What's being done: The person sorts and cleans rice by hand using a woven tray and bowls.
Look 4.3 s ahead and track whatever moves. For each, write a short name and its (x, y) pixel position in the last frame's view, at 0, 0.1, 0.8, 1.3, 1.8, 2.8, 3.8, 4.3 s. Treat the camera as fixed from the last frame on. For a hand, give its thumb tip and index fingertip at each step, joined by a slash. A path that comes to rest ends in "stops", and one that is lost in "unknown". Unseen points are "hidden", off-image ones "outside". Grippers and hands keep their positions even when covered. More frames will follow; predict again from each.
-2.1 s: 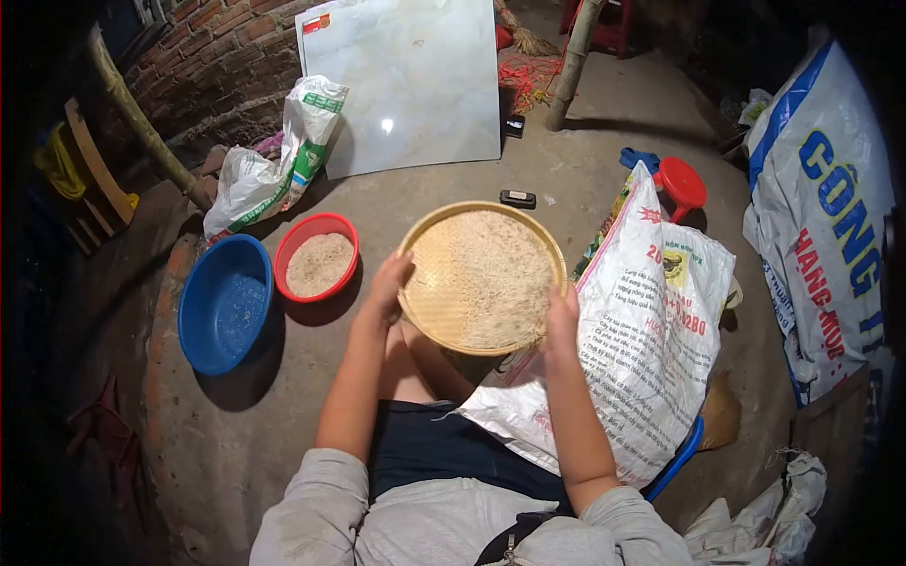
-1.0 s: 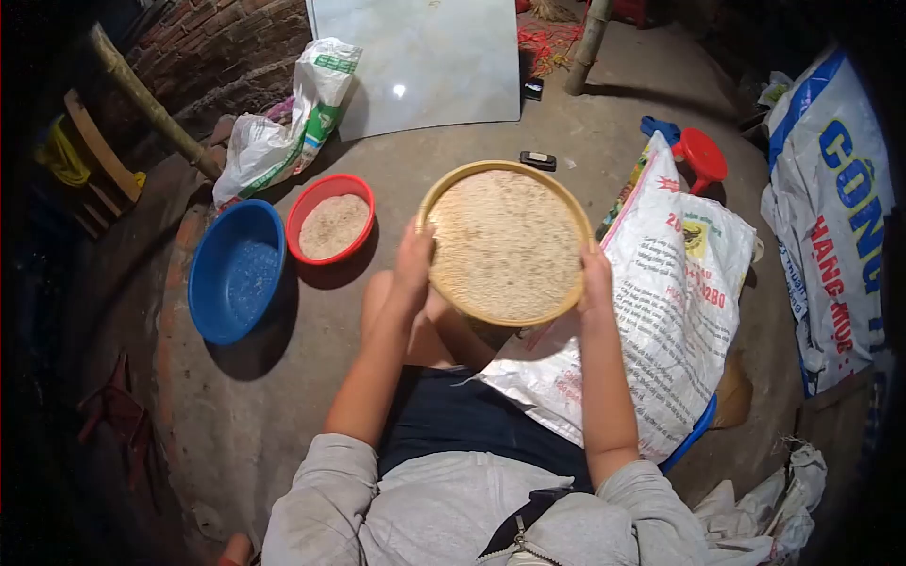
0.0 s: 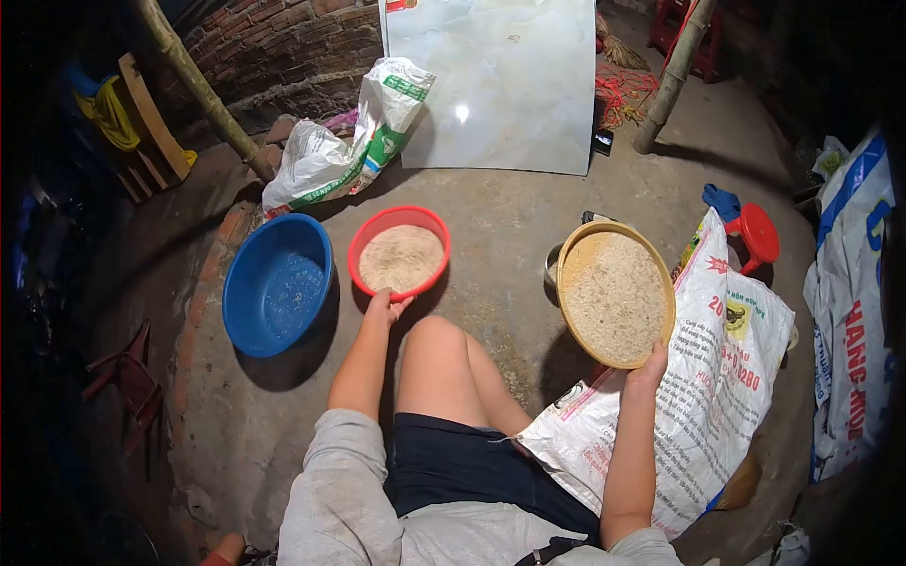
round yellow woven tray: (616, 294) (616, 294) (609, 298) (639, 289) (660, 291) (557, 315) (557, 317) (583, 309)
red plastic bowl of rice: (399, 253) (432, 263) (501, 282) stops
large blue plastic basin: (278, 284) (278, 284) (275, 287) (372, 231) (501, 280) (521, 277) stops
left hand: (393, 289)/(396, 285) (406, 296)/(411, 292) (308, 293)/(330, 296) (341, 317)/(343, 315) (428, 323)/(431, 323) (558, 288)/(546, 252) (602, 377)/(617, 350) (561, 242)/(544, 240)
right hand: (658, 335)/(654, 323) (656, 336)/(652, 325) (651, 336)/(644, 323) (679, 337)/(672, 325) (691, 347)/(689, 335) (626, 327)/(621, 312) (627, 331)/(621, 316) (642, 327)/(635, 312)

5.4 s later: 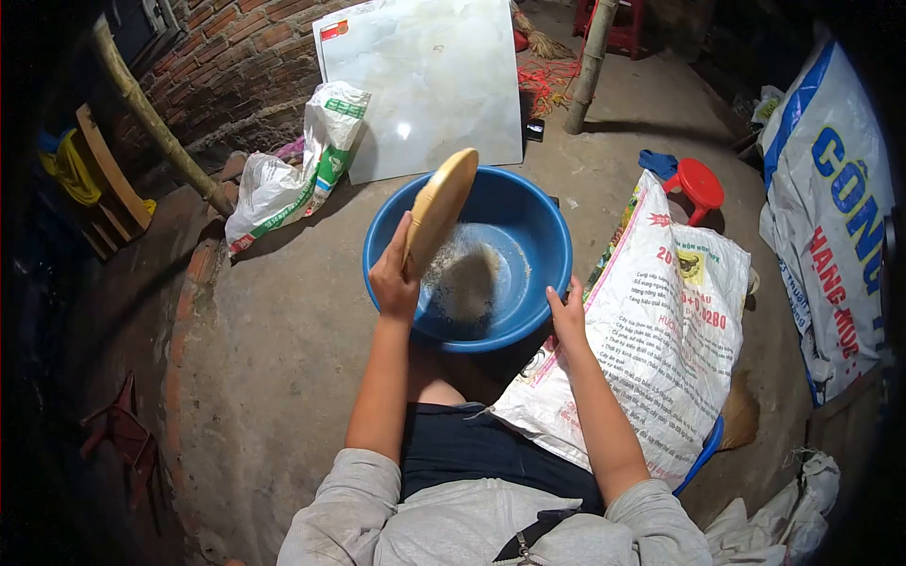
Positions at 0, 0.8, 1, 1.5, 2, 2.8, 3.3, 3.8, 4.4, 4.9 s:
round yellow woven tray: (440, 215) (404, 237) (433, 265) (427, 264) (339, 268) (269, 286) (429, 240) (375, 222) (369, 232) (412, 248)
large blue plastic basin: (469, 258) (473, 260) (472, 260) (459, 242) (352, 234) (284, 310) stops
left hand: (407, 247)/(403, 217) (343, 265)/(353, 260) (369, 278)/(383, 276) (381, 281)/(385, 282) (313, 303)/(319, 303) (258, 325)/(267, 326) (394, 253)/(389, 241) (342, 248)/(346, 249) (337, 263)/(341, 262) (372, 260)/(382, 261)
right hand: (551, 289)/(563, 278) (549, 290)/(547, 286) (550, 289)/(546, 284) (554, 284)/(537, 287) (567, 285)/(547, 291) (558, 305)/(546, 309) (557, 310)/(549, 312) (486, 258)/(490, 254) (427, 291)/(431, 273) (474, 246)/(467, 258)

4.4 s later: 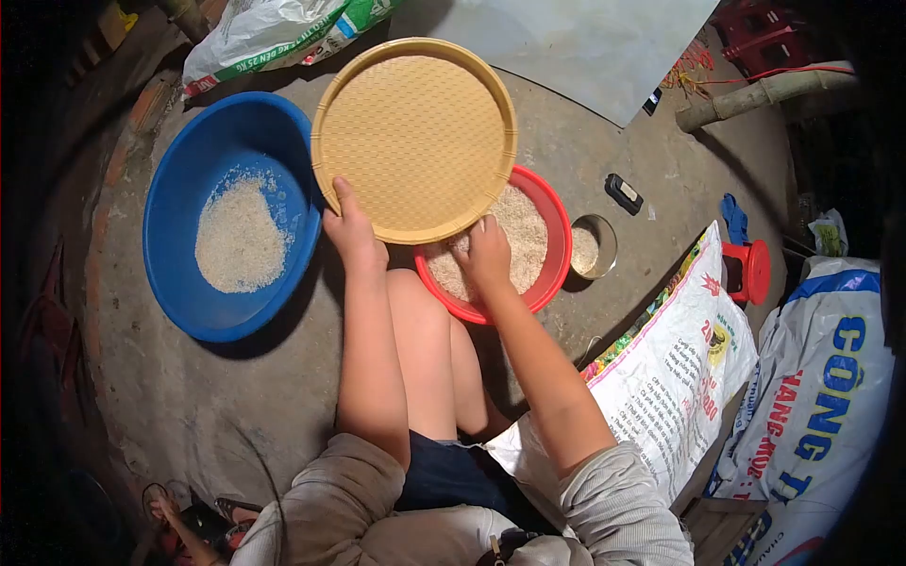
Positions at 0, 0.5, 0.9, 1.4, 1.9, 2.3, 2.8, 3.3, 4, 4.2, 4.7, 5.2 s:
round yellow woven tray: (413, 140) (470, 191) (474, 203) (480, 206) (430, 172) (435, 174) (452, 189) (482, 219) (439, 182) (445, 192) (475, 216) (521, 263)
left hand: (340, 179)/(345, 172) (399, 185)/(410, 185) (405, 189)/(415, 190) (408, 192)/(420, 193) (360, 186)/(372, 185) (361, 188)/(372, 187) (383, 188)/(392, 187) (413, 198)/(425, 198) (365, 195)/(375, 191) (371, 199)/(380, 195) (403, 206)/(413, 204) (428, 227)/(441, 226)
right hand: (457, 248)/(470, 225) (553, 226)/(534, 232) (585, 207)/(565, 222) (548, 230)/(550, 210) (484, 256)/(511, 235) (479, 275)/(496, 268) (556, 244)/(546, 244) (563, 238)/(560, 228) (454, 289)/(474, 271) (469, 263)/(476, 251) (544, 228)/(537, 224) (640, 300)/(638, 281)

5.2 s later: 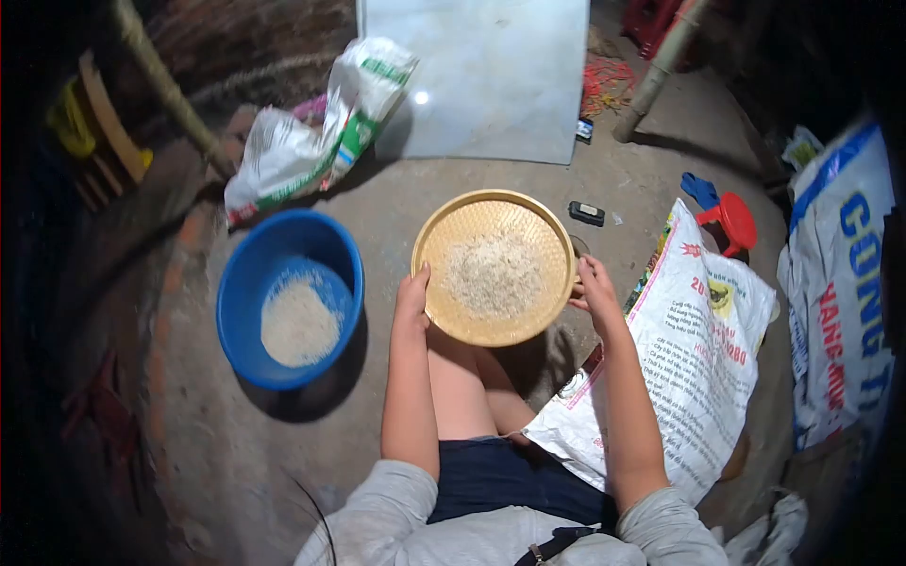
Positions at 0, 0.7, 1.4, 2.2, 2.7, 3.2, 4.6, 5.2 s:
round yellow woven tray: (494, 267) (612, 324) (570, 317) (565, 316) (593, 319) (582, 304) (593, 288) (654, 265)
left hand: (430, 262)/(440, 264) (524, 285)/(513, 257) (506, 279)/(506, 247) (493, 275)/(496, 249) (518, 277)/(517, 254) (602, 291)/(589, 252) (627, 316)/(635, 310) (556, 271)/(554, 270)
right hand: (584, 260)/(586, 252) (680, 291)/(668, 273) (653, 293)/(644, 273) (646, 293)/(639, 276) (659, 290)/(643, 286) (656, 289)/(642, 282) (659, 294)/(645, 285) (697, 305)/(692, 301)

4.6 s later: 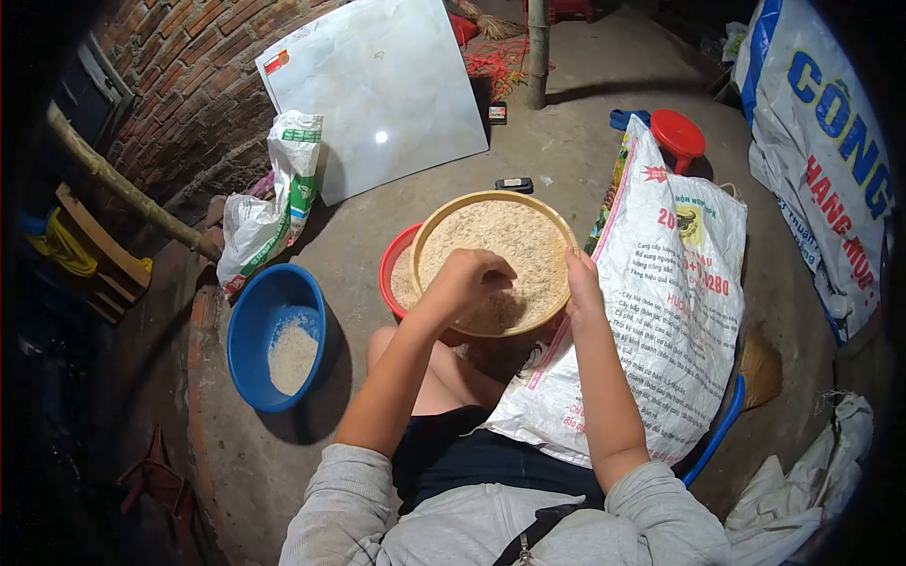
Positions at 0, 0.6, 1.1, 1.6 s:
round yellow woven tray: (494, 263) (569, 218) (552, 224) (464, 266)
left hand: (502, 284)/(509, 275) (470, 257)/(469, 257) (462, 213)/(465, 206) (493, 271)/(496, 252)
right hand: (570, 246)/(556, 242) (631, 243)/(630, 239) (617, 240)/(616, 233) (546, 242)/(533, 239)

